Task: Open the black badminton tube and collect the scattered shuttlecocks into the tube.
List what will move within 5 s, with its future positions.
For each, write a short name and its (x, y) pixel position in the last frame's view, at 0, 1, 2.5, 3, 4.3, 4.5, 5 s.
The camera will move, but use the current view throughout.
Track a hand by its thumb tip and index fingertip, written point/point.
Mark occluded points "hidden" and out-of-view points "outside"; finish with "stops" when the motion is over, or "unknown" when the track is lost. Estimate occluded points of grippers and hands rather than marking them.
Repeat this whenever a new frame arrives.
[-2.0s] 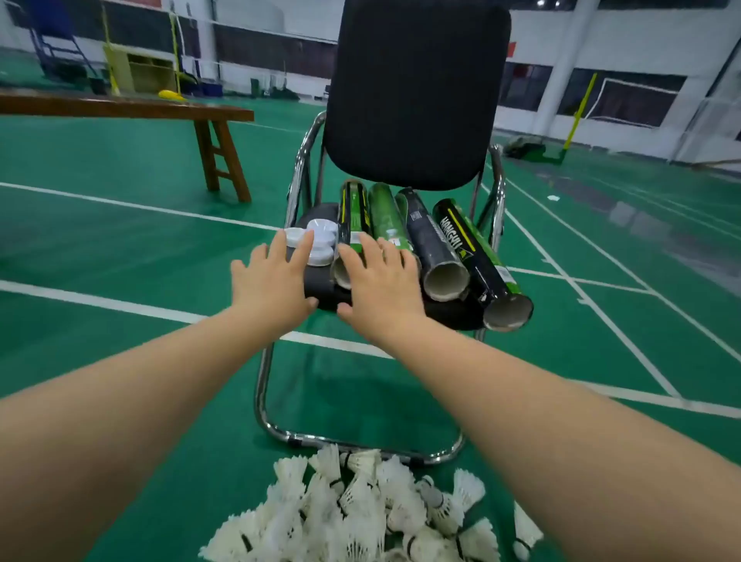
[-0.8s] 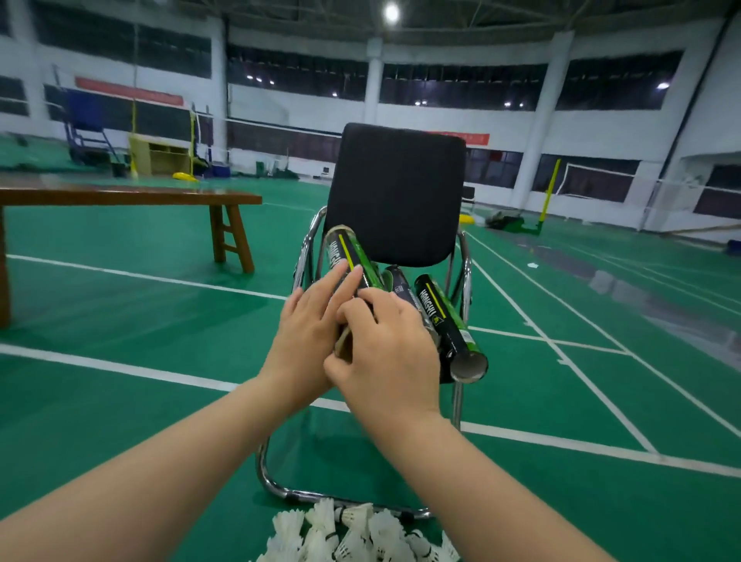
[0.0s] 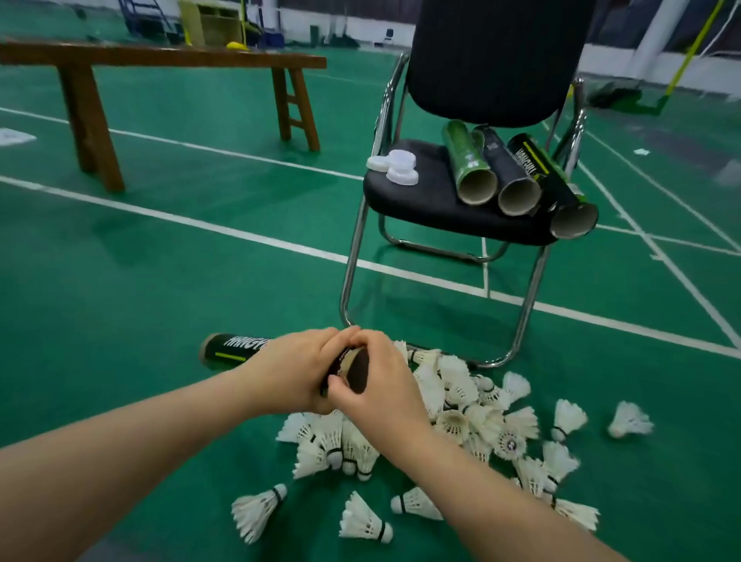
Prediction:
black Hangyu badminton tube: (284, 359) (279, 367) (222, 379) (226, 378) (245, 388) (252, 392) (251, 396)
white feather shuttlecock: hidden hidden hidden (377, 418) (369, 359) (340, 360) hidden
left hand: (341, 400)/(361, 334) (332, 411)/(334, 373) (286, 407)/(280, 360) (287, 401)/(280, 358) (315, 403)/(306, 361) (324, 405)/(315, 368) (310, 449)/(315, 388)
right hand: (328, 371)/(340, 339) (330, 384)/(338, 357) (357, 440)/(361, 415) (368, 450)/(369, 434) (382, 354)/(378, 364) (333, 374)/(328, 380) (307, 439)/(303, 426)

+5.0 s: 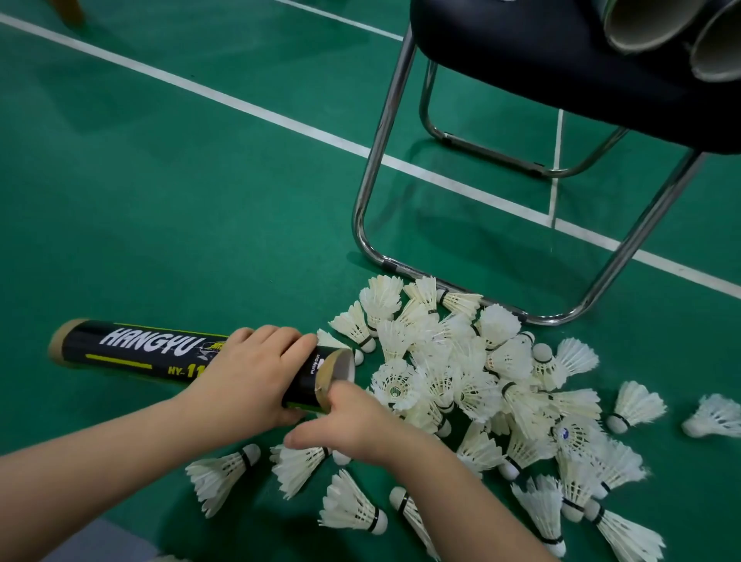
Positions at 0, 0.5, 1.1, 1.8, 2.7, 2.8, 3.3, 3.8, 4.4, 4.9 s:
black Hangyu badminton tube: (199, 360) (191, 335) (204, 327) (232, 338) (218, 322) (221, 321) (219, 327) (221, 348) (226, 360) (224, 361)
white feather shuttlecock: hidden hidden hidden hidden (437, 345) (435, 344) (407, 309) (371, 326) hidden hidden
left hand: (293, 429)/(307, 345) (290, 388)/(299, 321) (304, 371)/(308, 311) (331, 385)/(334, 321) (346, 340)/(340, 284) (349, 341)/(345, 285) (346, 344)/(339, 289) (350, 367)/(343, 312) (353, 381)/(348, 319) (351, 377)/(343, 319)
right hand: (284, 433)/(281, 406) (351, 341)/(348, 339) (399, 310)/(402, 329) (334, 373)/(322, 357) (438, 351)/(449, 325) (431, 345)/(439, 332) (426, 303)/(428, 330) (356, 342)/(357, 373) (431, 324)/(419, 331) (443, 371)/(457, 361)

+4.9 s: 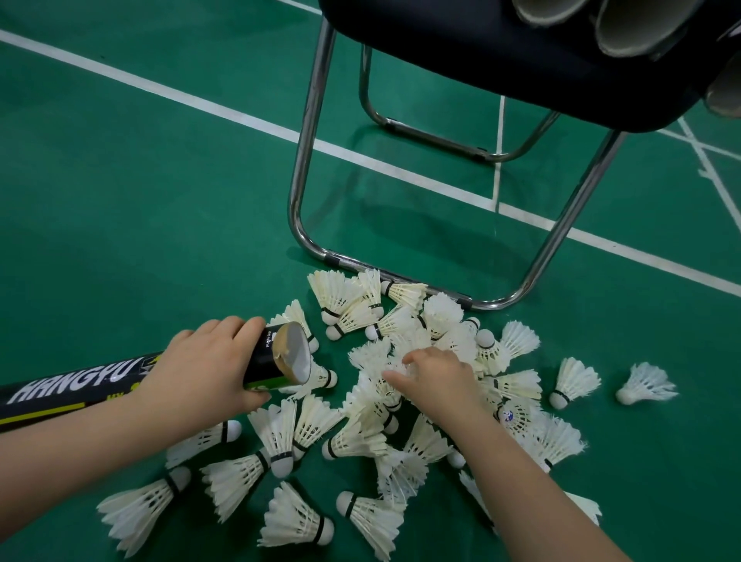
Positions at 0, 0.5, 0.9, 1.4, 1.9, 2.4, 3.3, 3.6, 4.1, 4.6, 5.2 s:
black Hangyu badminton tube: (125, 386) (123, 390) (131, 389) (132, 393) (154, 383) (128, 388) (127, 387) (141, 395) (156, 400) (163, 345) (230, 354)
white feather shuttlecock: hidden (446, 417) (386, 333) (327, 344) hidden hidden hidden hidden hidden hidden hidden
white feather shuttlecock: hidden (371, 365) (371, 365) (371, 365) (371, 365) (370, 353) (370, 332) (344, 340) hidden hidden hidden
white feather shuttlecock: (459, 342) (459, 342) (459, 342) (459, 342) (459, 342) (459, 342) (459, 342) (459, 342) (459, 342) (459, 342) (436, 360)
left hand: (282, 386)/(272, 324) (279, 386)/(268, 325) (287, 384)/(274, 326) (296, 391)/(285, 323) (280, 426)/(282, 354) (265, 421)/(263, 353) (280, 386)/(269, 324) (295, 388)/(283, 326) (284, 421)/(285, 366) (316, 385)/(319, 316) (367, 371)/(357, 315)
right hand: (387, 368)/(404, 356) (452, 394)/(450, 399) (404, 338)/(393, 331) (319, 340)/(342, 318) (269, 415)/(271, 420) (335, 357)/(315, 346) (391, 315)/(390, 346) (378, 321)/(355, 352) (252, 419)/(251, 407) (434, 336)/(426, 330) (438, 338)/(436, 340)

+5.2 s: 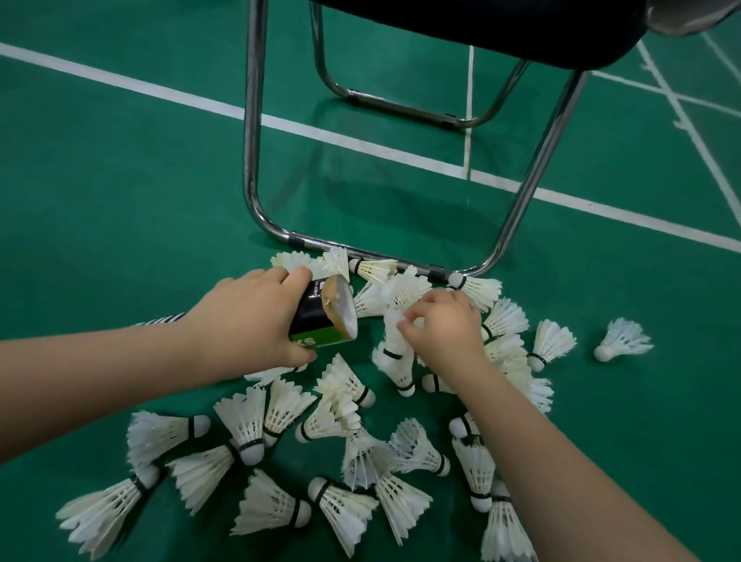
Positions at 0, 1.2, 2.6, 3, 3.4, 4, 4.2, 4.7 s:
black Hangyu badminton tube: (168, 344) (159, 377) (228, 349) (210, 359) (213, 361) (218, 371) (224, 371) (213, 376)
white feather shuttlecock: (397, 333) (342, 311) hidden hidden hidden hidden hidden hidden
white feather shuttlecock: hidden (442, 313) (441, 303) (426, 306) (426, 301) (418, 304) (407, 304) (385, 305)
left hand: (323, 350)/(310, 293) (329, 366)/(310, 311) (370, 350)/(358, 292) (358, 352)/(346, 297) (360, 353)/(347, 298) (359, 362)/(347, 306) (362, 362)/(349, 307) (354, 358)/(333, 302)
right hand: (404, 310)/(403, 313) (329, 362)/(321, 357) (454, 299)/(453, 321) (454, 281)/(443, 291) (465, 271)/(443, 279) (459, 277)/(450, 268) (441, 280)/(440, 270) (402, 303)/(406, 293)

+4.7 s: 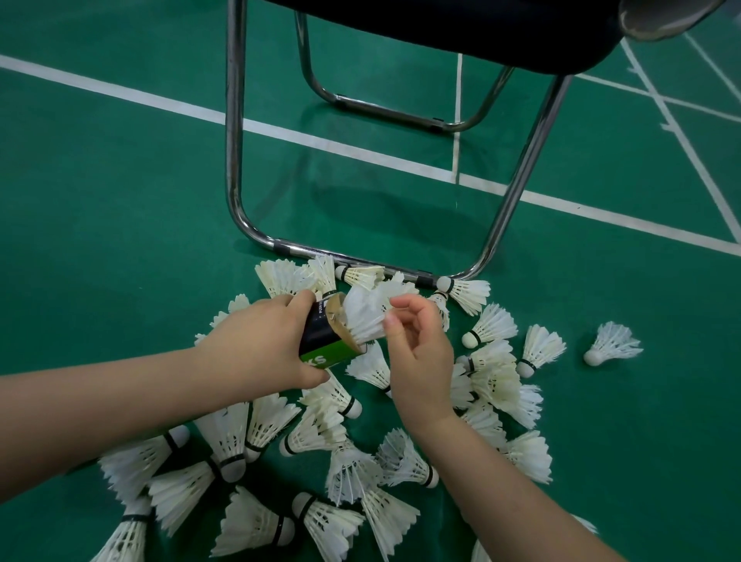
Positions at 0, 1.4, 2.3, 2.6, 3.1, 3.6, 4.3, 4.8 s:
black Hangyu badminton tube: (188, 392) (114, 404) (117, 418) (109, 418) (130, 383) (150, 373) (156, 378) (162, 391)
white feather shuttlecock: (397, 291) (396, 294) (295, 314) (275, 323) hidden hidden hidden hidden
left hand: (335, 369)/(314, 311) (263, 381)/(245, 332) (271, 388)/(250, 337) (270, 385)/(245, 336) (279, 372)/(271, 327) (292, 353)/(269, 313) (294, 357)/(272, 312) (311, 373)/(290, 324)
right hand: (383, 312)/(386, 302) (392, 316)/(392, 299) (304, 301)/(297, 317) (265, 354)/(258, 360) (239, 376)/(244, 372) (356, 313)/(372, 293) (360, 287)/(352, 309) (287, 376)/(278, 374)

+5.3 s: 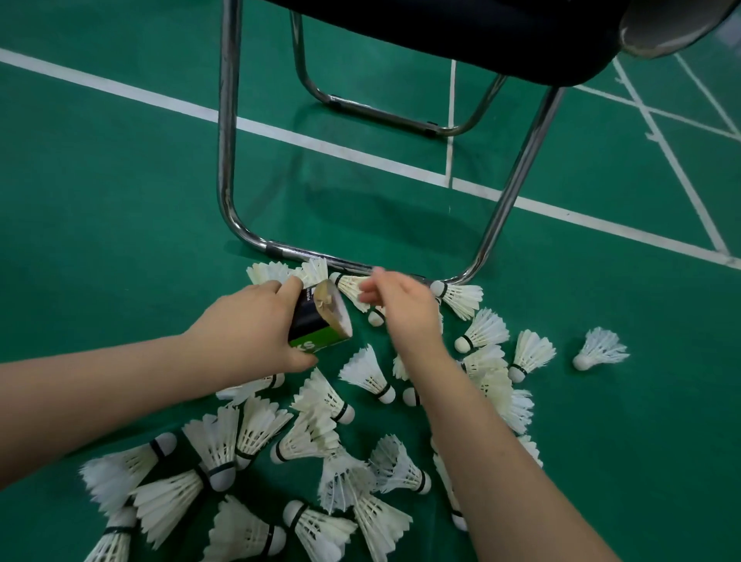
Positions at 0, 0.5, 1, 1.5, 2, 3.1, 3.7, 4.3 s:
black Hangyu badminton tube: (176, 375) (190, 366) (208, 358) (200, 365) (157, 377) (100, 412) (121, 408) (154, 405)
white feather shuttlecock: (420, 315) (417, 313) (436, 312) (403, 302) (333, 291) hidden hidden hidden
white feather shuttlecock: (367, 373) (367, 373) (367, 373) (367, 373) (367, 373) (355, 370) (369, 321) (323, 312)
left hand: (321, 355)/(297, 308) (323, 351)/(302, 306) (339, 349)/(318, 305) (339, 350)/(317, 302) (324, 357)/(301, 297) (271, 380)/(247, 321) (284, 381)/(264, 325) (305, 371)/(284, 319)
right hand: (374, 271)/(356, 290) (414, 310)/(417, 296) (439, 302)/(437, 302) (395, 291)/(423, 267) (325, 305)/(323, 325) (355, 389)/(344, 336) (357, 316)/(384, 281) (293, 353)/(299, 333)

